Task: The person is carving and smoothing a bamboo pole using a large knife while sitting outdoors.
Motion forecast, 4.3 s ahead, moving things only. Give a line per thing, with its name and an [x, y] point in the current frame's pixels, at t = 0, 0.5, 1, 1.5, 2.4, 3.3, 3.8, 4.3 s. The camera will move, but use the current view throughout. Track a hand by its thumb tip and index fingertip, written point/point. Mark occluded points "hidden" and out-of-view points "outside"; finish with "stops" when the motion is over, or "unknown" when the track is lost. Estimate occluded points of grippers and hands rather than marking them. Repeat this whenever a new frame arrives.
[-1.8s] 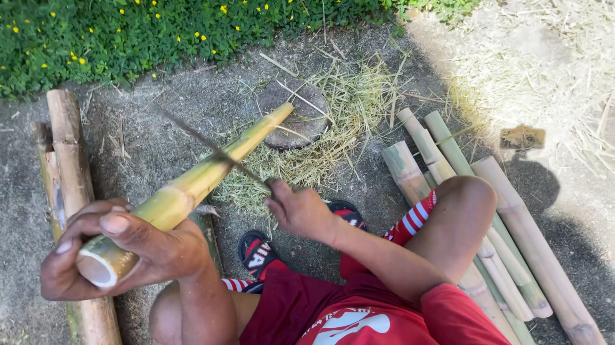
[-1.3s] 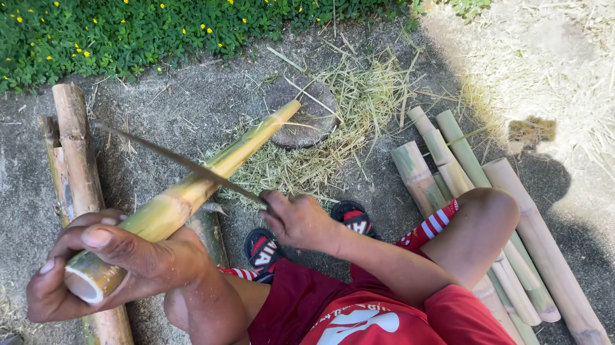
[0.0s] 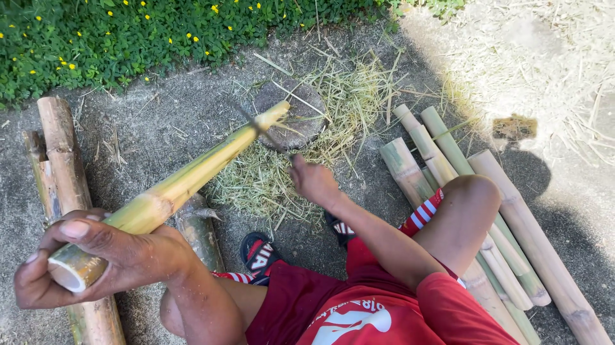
yellow-green bamboo pole: [178, 190] [182, 190] [184, 189] [184, 188] [183, 185] [197, 187] [187, 189] [184, 188]
large knife: [264, 134] [167, 191] [190, 175] [230, 144] [279, 138] [238, 170] [263, 134] [301, 136]
left hand: [66, 225]/[42, 254] [86, 246]/[55, 254] [87, 246]/[63, 252] [88, 245]/[57, 250] [86, 238]/[53, 244] [91, 259]/[75, 249] [77, 253]/[67, 246] [84, 244]/[69, 238]
right hand: [289, 169]/[296, 167] [244, 234]/[245, 214] [255, 215]/[261, 201] [273, 189]/[280, 180] [299, 172]/[304, 169] [274, 206]/[274, 191] [288, 170]/[292, 170] [308, 166]/[316, 167]

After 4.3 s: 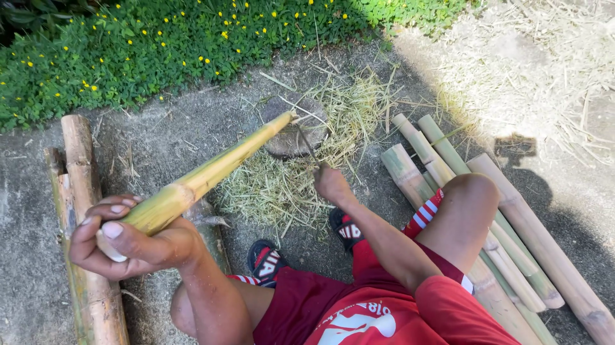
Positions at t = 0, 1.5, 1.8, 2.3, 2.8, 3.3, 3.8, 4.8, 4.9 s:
large knife: [306, 144] [253, 157] [189, 190] [185, 194] [203, 183] [184, 192] [214, 183] [222, 174] [202, 191]
left hand: [107, 231]/[93, 226] [105, 231]/[106, 237] [111, 236]/[108, 240] [108, 230]/[107, 236] [100, 228]/[97, 232] [96, 230]/[96, 236] [91, 231]/[87, 239] [93, 227]/[84, 238] [95, 227]/[85, 237]
right hand: [312, 173]/[320, 174] [275, 188]/[281, 187] [263, 229]/[265, 213] [259, 229]/[263, 214] [264, 218]/[267, 203] [256, 229]/[261, 217] [266, 221]/[270, 213] [267, 212]/[270, 206] [260, 221]/[264, 212]

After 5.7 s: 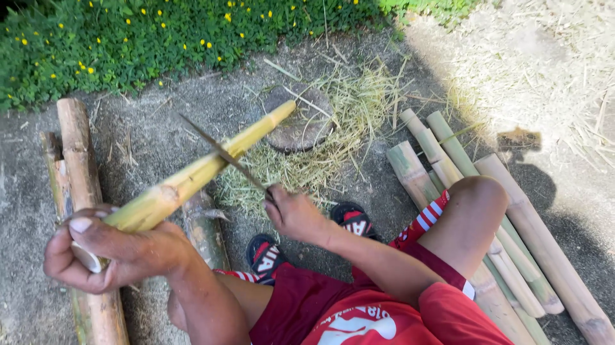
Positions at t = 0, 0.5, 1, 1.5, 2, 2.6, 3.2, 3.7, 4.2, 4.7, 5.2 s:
yellow-green bamboo pole: [187, 182] [191, 186] [207, 184] [219, 181] [224, 187] [218, 187] [218, 189] [211, 190] [207, 192] [212, 198] [209, 206]
large knife: [229, 158] [266, 145] [219, 172] [186, 189] [232, 170] [214, 183] [214, 190] [246, 174] [243, 169] [293, 147] [281, 106]
left hand: [75, 228]/[67, 237] [89, 232]/[85, 240] [123, 239]/[103, 230] [147, 248]/[131, 243] [145, 252]/[128, 247] [148, 247]/[131, 238] [145, 248]/[130, 243] [141, 243]/[122, 239] [144, 242]/[128, 238] [158, 236]/[143, 228] [177, 238]/[156, 215]
right hand: [266, 206]/[273, 199] [289, 187]/[297, 183] [278, 209]/[274, 188] [272, 219]/[272, 206] [286, 205]/[292, 200] [279, 221]/[280, 209] [280, 221]/[281, 207] [288, 200]/[287, 197] [293, 197]/[294, 194] [321, 176]/[321, 175] [308, 165]/[312, 140]

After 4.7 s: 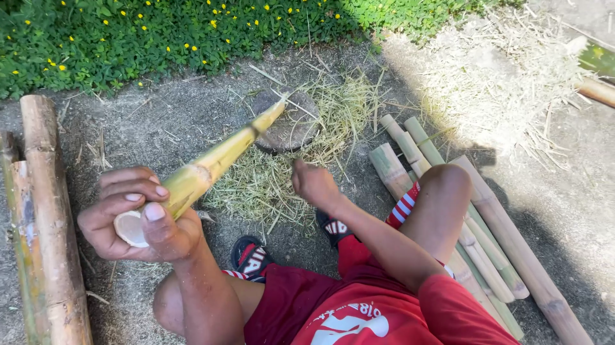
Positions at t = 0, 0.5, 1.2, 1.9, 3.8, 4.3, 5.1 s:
yellow-green bamboo pole: [207, 168] [211, 167] [338, 133] [396, 95] [394, 95] [411, 108] [352, 39]
large knife: [269, 144] [264, 95] [338, 60] [422, 27] [443, 35] [440, 39] [355, 117]
short thick mottled bamboo log: [187, 249] [187, 249] [187, 249] [193, 238] hidden hidden [145, 304]
left hand: [148, 203]/[125, 200] [177, 198]/[149, 178] [339, 241]/[292, 163] [195, 271]/[172, 275] unknown
right hand: [298, 172]/[298, 172] [290, 155]/[293, 131] [305, 131]/[313, 110] [372, 97]/[384, 81] [398, 101]/[408, 89] [397, 109]/[407, 95] [311, 81]/[327, 57]

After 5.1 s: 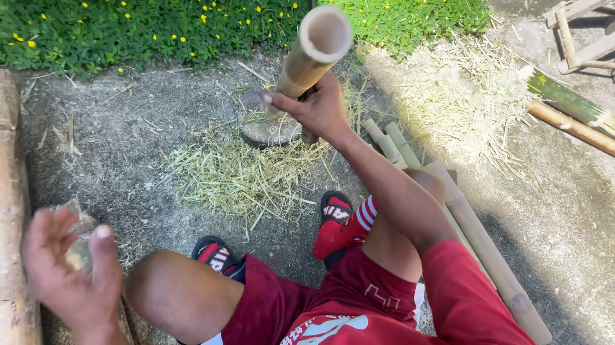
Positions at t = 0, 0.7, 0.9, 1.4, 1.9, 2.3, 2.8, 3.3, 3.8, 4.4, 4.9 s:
yellow-green bamboo pole: [303, 69] [201, 168] [213, 201] [213, 210] [208, 211] [210, 207] [209, 207] [205, 210] [202, 211] [200, 207] [197, 206]
large knife: [309, 129] [242, 143] [210, 188] [247, 173] [237, 175] [248, 180] [222, 187] [233, 185] [189, 218] [189, 219] [211, 187]
left hand: [120, 230]/[69, 221] [168, 170]/[145, 168] [180, 229]/[164, 228] [175, 255]/[159, 254] [169, 262]/[156, 255] [175, 254]/[162, 248] [184, 252]/[171, 251] [177, 248]/[165, 244] [163, 251]/[150, 254] [174, 235]/[153, 238] [168, 233]/[150, 236]
right hand: [272, 99]/[285, 83] [278, 195]/[275, 168] [264, 223]/[258, 200] [277, 207]/[279, 201] [272, 206]/[274, 200] [271, 206]/[276, 206] [270, 216]/[274, 213] [272, 205]/[275, 203] [258, 232]/[256, 222] [258, 230]/[259, 223] [261, 215]/[263, 211]

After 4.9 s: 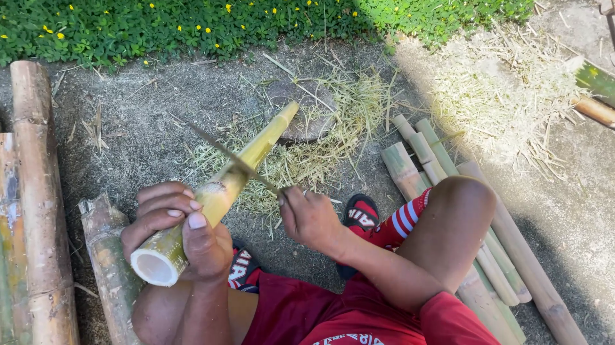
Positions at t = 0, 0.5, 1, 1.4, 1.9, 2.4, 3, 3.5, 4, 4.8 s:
large knife: [234, 159] [229, 163] [204, 178] [274, 151] [292, 141] [281, 140] [291, 132] [275, 144] [252, 161] [282, 134]
left hand: [192, 217]/[170, 218] [180, 211]/[158, 215] [180, 210]/[155, 219] [174, 216]/[149, 227] [183, 215]/[156, 226] [177, 218]/[156, 230] [198, 241]/[165, 216] [191, 288]/[160, 230] [158, 311]/[152, 237] [164, 263]/[151, 236]
right hand: [285, 196]/[287, 192] [282, 197]/[286, 194] [276, 204]/[278, 198] [296, 179]/[301, 182] [307, 173]/[310, 176] [297, 172]/[300, 174] [304, 167]/[306, 171] [291, 175]/[294, 178] [280, 190]/[284, 192] [294, 169]/[297, 171]

